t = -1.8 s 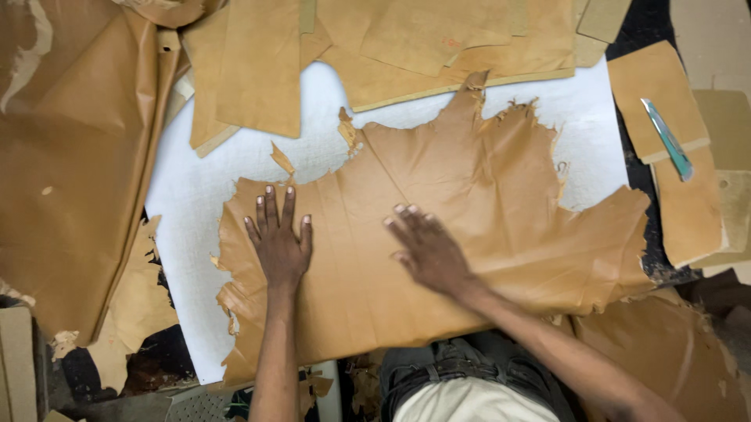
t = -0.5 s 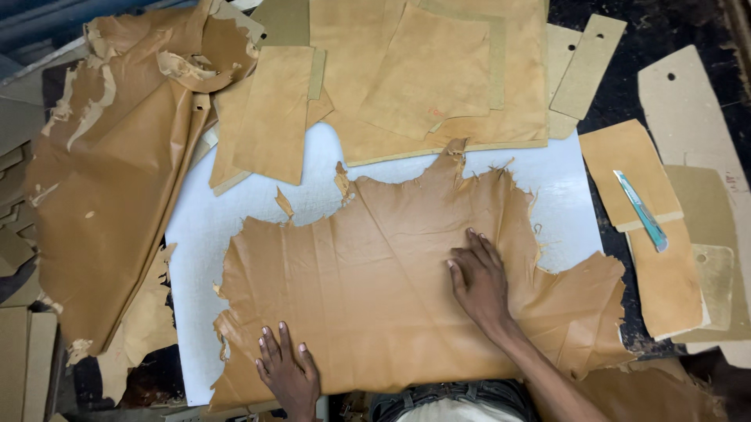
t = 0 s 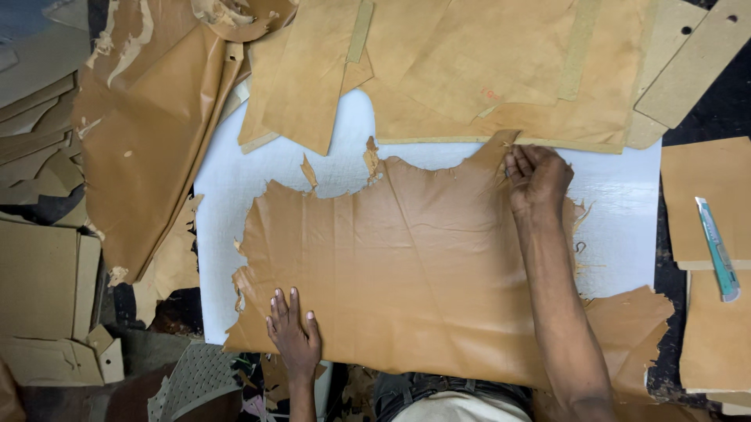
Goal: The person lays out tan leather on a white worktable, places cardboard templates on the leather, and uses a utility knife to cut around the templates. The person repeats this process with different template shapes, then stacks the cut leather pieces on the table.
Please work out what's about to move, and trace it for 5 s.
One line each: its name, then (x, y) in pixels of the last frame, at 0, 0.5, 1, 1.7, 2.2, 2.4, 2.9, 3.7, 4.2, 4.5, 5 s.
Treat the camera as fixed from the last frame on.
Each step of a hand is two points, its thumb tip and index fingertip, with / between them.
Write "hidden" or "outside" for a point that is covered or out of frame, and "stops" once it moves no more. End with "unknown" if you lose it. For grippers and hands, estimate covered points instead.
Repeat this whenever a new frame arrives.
large notched cardboard template: (505, 70) (510, 44) (677, 177) (485, 317) (359, 263) (357, 266) (366, 270) (335, 279) (350, 277) (344, 275) (341, 265)
left hand: (310, 312)/(292, 288) (304, 315)/(286, 291) (306, 310)/(287, 287) (236, 350)/(215, 324) (227, 339)/(216, 314) (240, 326)/(228, 304) (263, 335)/(245, 306) (273, 338)/(248, 302) (281, 341)/(256, 306) (264, 338)/(238, 309) (242, 331)/(218, 308)
right hand: (536, 145)/(534, 138) (530, 99)/(529, 101) outside (482, 281)/(487, 274) (372, 260)/(378, 243) (467, 341)/(489, 336) (478, 355)/(492, 345) (404, 409)/(412, 399) (451, 376)/(459, 359) (436, 372)/(445, 349) (438, 366)/(444, 349)

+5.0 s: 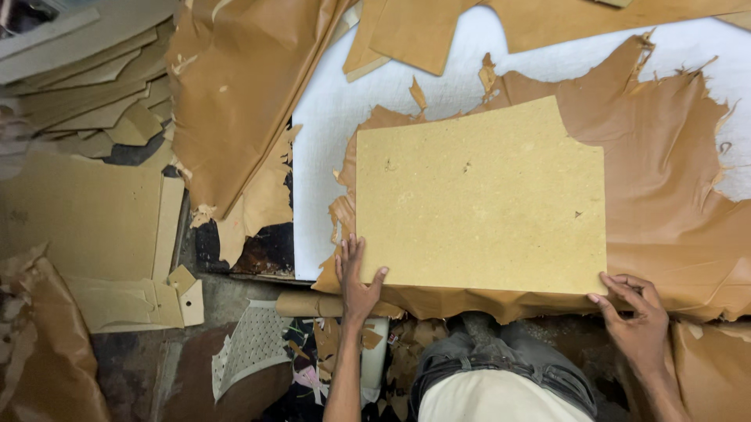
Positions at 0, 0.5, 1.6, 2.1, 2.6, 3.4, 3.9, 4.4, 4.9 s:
ragged tan leather hide: (546, 199) (556, 200) (542, 231) (582, 222) (546, 188) (566, 194) (556, 210) (577, 216) (574, 206)
large notched cardboard template: (481, 202) (476, 208) (476, 208) (519, 227) (490, 201) (497, 204) (484, 202) (499, 212) (508, 205)
left hand: (376, 268)/(352, 244) (394, 310)/(395, 304) (360, 355)/(368, 347) (356, 247)/(353, 236) (374, 131)/(368, 137) (376, 123)/(374, 124) (499, 166)/(478, 128) (501, 170)/(484, 133) (388, 123)/(380, 124)
right hand: (601, 303)/(611, 284) (590, 315)/(590, 311) (617, 401)/(608, 407) (573, 300)/(574, 291) (444, 197)/(452, 179) (453, 200)/(461, 183) (492, 109)/(492, 103) (506, 86)/(513, 80) (567, 89)/(588, 86)

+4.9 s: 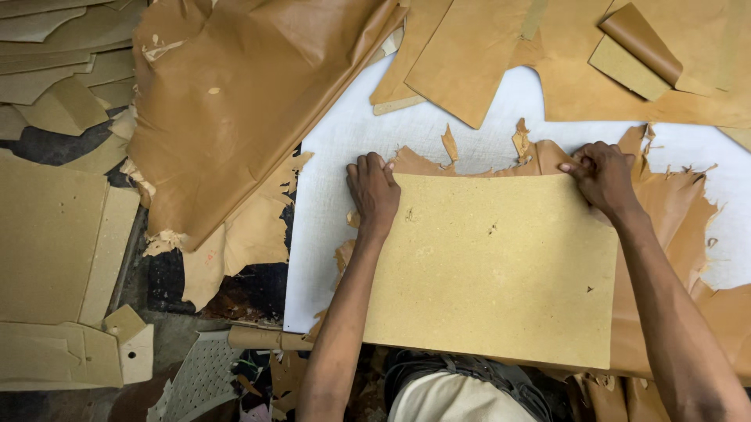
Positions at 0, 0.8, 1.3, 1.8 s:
large notched cardboard template: (490, 265) (487, 256) (496, 261) (503, 250)
left hand: (390, 168)/(382, 167) (386, 150)/(377, 154) (362, 175)/(358, 170) (384, 330)/(376, 311)
right hand: (560, 169)/(577, 171) (570, 147)/(585, 155) (611, 175)/(620, 169) (617, 334)/(629, 329)

